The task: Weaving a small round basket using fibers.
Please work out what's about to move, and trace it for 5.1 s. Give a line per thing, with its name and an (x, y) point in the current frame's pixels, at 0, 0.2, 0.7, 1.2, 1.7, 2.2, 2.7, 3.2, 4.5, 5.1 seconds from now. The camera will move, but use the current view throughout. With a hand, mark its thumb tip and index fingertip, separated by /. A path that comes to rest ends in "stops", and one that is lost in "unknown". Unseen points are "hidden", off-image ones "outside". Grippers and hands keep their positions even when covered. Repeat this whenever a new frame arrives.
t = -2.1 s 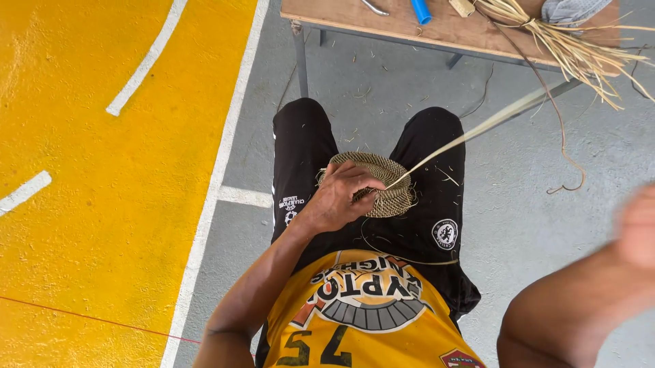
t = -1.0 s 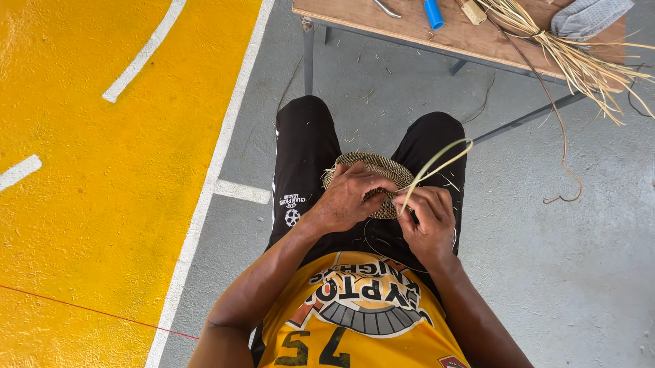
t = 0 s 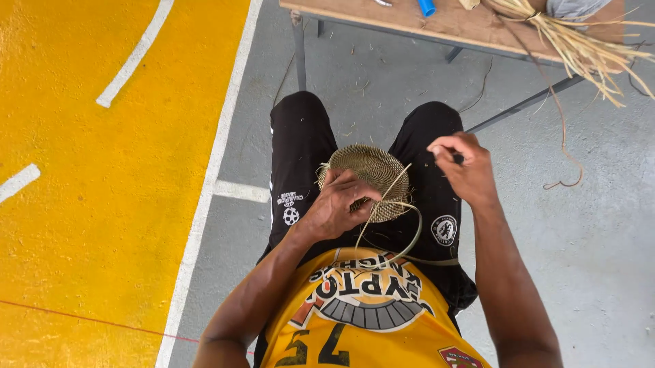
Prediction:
long pale fiber strand: (394, 258) (400, 261) (482, 146) (496, 127) (469, 120) (450, 125) (456, 148) (465, 162) (388, 269) (379, 245)
left hand: (369, 207)/(377, 201) (372, 208)/(378, 200) (366, 218)/(371, 215) (372, 203)/(384, 194) (373, 198)/(387, 185) (375, 199)/(388, 187) (376, 200)/(387, 193) (377, 204)/(388, 196) (373, 219)/(375, 211) (373, 215)/(375, 208)
right hand: (428, 163)/(425, 162) (392, 195)/(396, 189) (620, 68)/(584, 91) outside (394, 205)/(401, 200) (392, 202)/(395, 199) (391, 204)/(396, 199) (391, 203)/(395, 201) (410, 182)/(411, 180) (408, 170)/(419, 189)

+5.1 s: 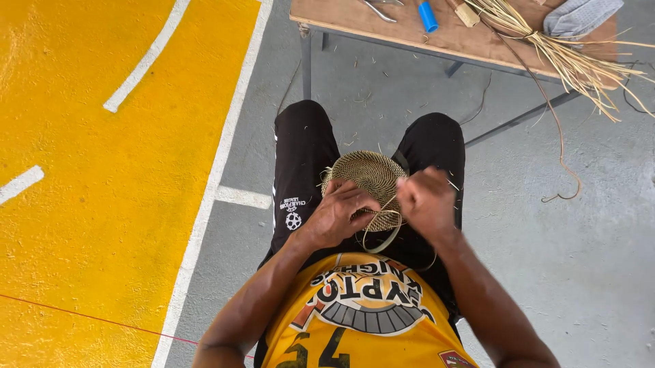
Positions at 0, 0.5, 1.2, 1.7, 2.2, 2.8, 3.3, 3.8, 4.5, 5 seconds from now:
long pale fiber strand: (377, 250) (413, 212) (483, 138) (478, 149) (395, 247) (380, 262) (448, 166) (462, 160) (490, 146) (476, 153)
left hand: (372, 220)/(375, 213) (370, 208)/(374, 201) (382, 202)/(388, 191) (385, 204)/(390, 196) (377, 213)/(381, 206) (369, 218)/(375, 211) (373, 219)/(378, 213) (374, 208)/(384, 199) (383, 204)/(394, 192) (387, 205)/(396, 193)

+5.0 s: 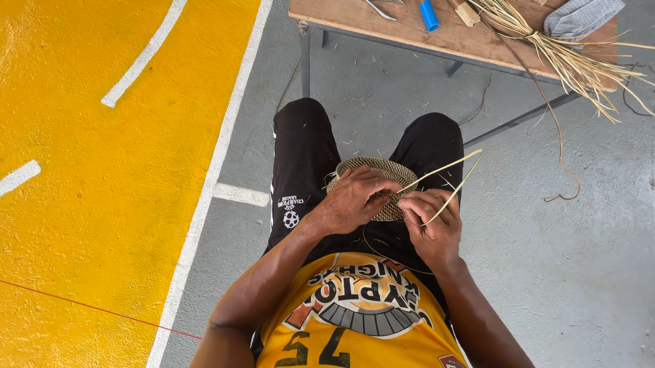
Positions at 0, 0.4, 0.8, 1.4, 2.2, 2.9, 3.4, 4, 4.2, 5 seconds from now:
long pale fiber strand: (480, 151) (455, 146) (456, 137) (360, 234) (471, 111) (452, 200) (432, 61) (496, 75) (481, 123) (485, 117)
blue-handled awl: (428, 12) (428, 12) (428, 12) (428, 12) (428, 12) (436, 8) (419, 247) (399, 243) stops
left hand: (389, 203)/(398, 191) (388, 202)/(395, 193) (384, 203)/(392, 194) (374, 215)/(380, 207) (383, 223)/(384, 211) (382, 224)/(383, 212) (389, 203)/(385, 194) (385, 206)/(381, 199) stops
right hand: (399, 205)/(402, 201) (397, 202)/(399, 199) (396, 205)/(400, 201) (396, 213)/(395, 205) (451, 174)/(452, 164) (430, 24)/outside (417, 230)/(413, 207) (397, 225)/(391, 210) stops

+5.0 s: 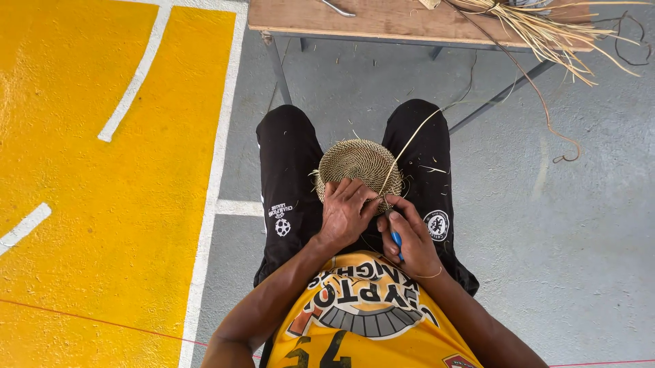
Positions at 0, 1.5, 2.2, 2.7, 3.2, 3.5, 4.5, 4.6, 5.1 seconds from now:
long pale fiber strand: (466, 97) (354, 66) (446, 70) (324, 136) (396, 122) (461, 108) (465, 113) (454, 121) (446, 178)
blue-handled awl: (395, 235) (402, 233) (419, 202) (417, 207) (415, 212) (414, 216) hidden hidden hidden
left hand: (378, 200)/(373, 198) (378, 201)/(372, 198) (372, 199)/(367, 192) (369, 200)/(366, 199) (365, 190)/(368, 185) (369, 186)/(372, 182) (373, 185)/(375, 181) (372, 186)/(375, 181) (370, 195)/(373, 190)
right hand: (395, 215)/(387, 199) (399, 213)/(392, 196) (404, 201)/(403, 192) (390, 163)/(400, 177) unknown

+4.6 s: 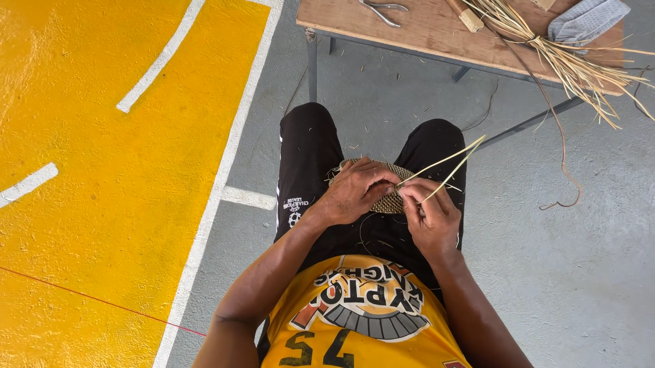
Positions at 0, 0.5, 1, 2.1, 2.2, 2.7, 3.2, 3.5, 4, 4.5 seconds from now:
small round woven basket: (375, 187) (373, 186) (370, 191) (371, 199) (371, 201) (376, 190) (374, 187) (374, 187) (373, 191) (368, 190)
long pale fiber strand: (483, 137) (465, 191) (393, 274) (468, 157) (483, 154) (494, 100) (483, 124) (485, 131) (401, 237) (400, 271)
blue-handled awl: hidden hidden hidden hidden hidden (478, 220) (437, 216) (433, 215) hidden hidden
left hand: (392, 190)/(395, 185) (388, 199)/(392, 194) (378, 217)/(384, 210) (373, 219)/(381, 215) (373, 219)/(380, 216) (380, 196)/(389, 193) (382, 195)/(394, 186) (383, 193)/(396, 184) (379, 202)/(390, 200) (380, 220)/(381, 208)
right hand: (401, 192)/(405, 187) (394, 201)/(399, 196) (393, 210)/(392, 205) (578, 101)/(568, 112) (620, 89)/(606, 105) (512, 178)/(514, 175) (410, 199)/(414, 193) (409, 198)/(412, 193) (403, 208)/(404, 199) (401, 199)/(400, 193)

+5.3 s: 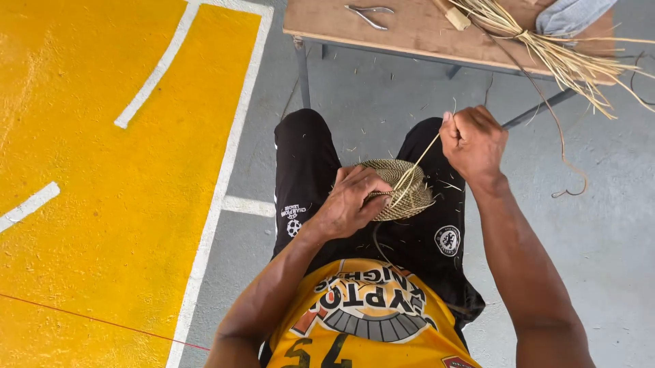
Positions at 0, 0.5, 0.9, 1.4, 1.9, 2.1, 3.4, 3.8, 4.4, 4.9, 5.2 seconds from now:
small round woven basket: (387, 189) (375, 204) (376, 200) (375, 196) (379, 190) (380, 188) (377, 179) (373, 178) (375, 179) stops
long pale fiber strand: (425, 153) (465, 148) (434, 143) (373, 135) (320, 104) (362, 87) (357, 109) (381, 105) (374, 110) (544, 212) (505, 165)
blue-handled awl: hidden hidden hidden hidden (426, 266) (419, 244) (403, 245) (408, 256) (422, 226) (434, 211) (430, 206)
left hand: (385, 200)/(385, 192) (372, 231)/(370, 228) (373, 214)/(376, 208) (376, 191)/(382, 189) (380, 187)/(384, 188) (383, 188)/(383, 187) (393, 197)/(388, 195) (393, 188)/(385, 185) (393, 186)/(387, 183) stops
right hand: (444, 114)/(459, 138) (552, 78)/(557, 94) unknown

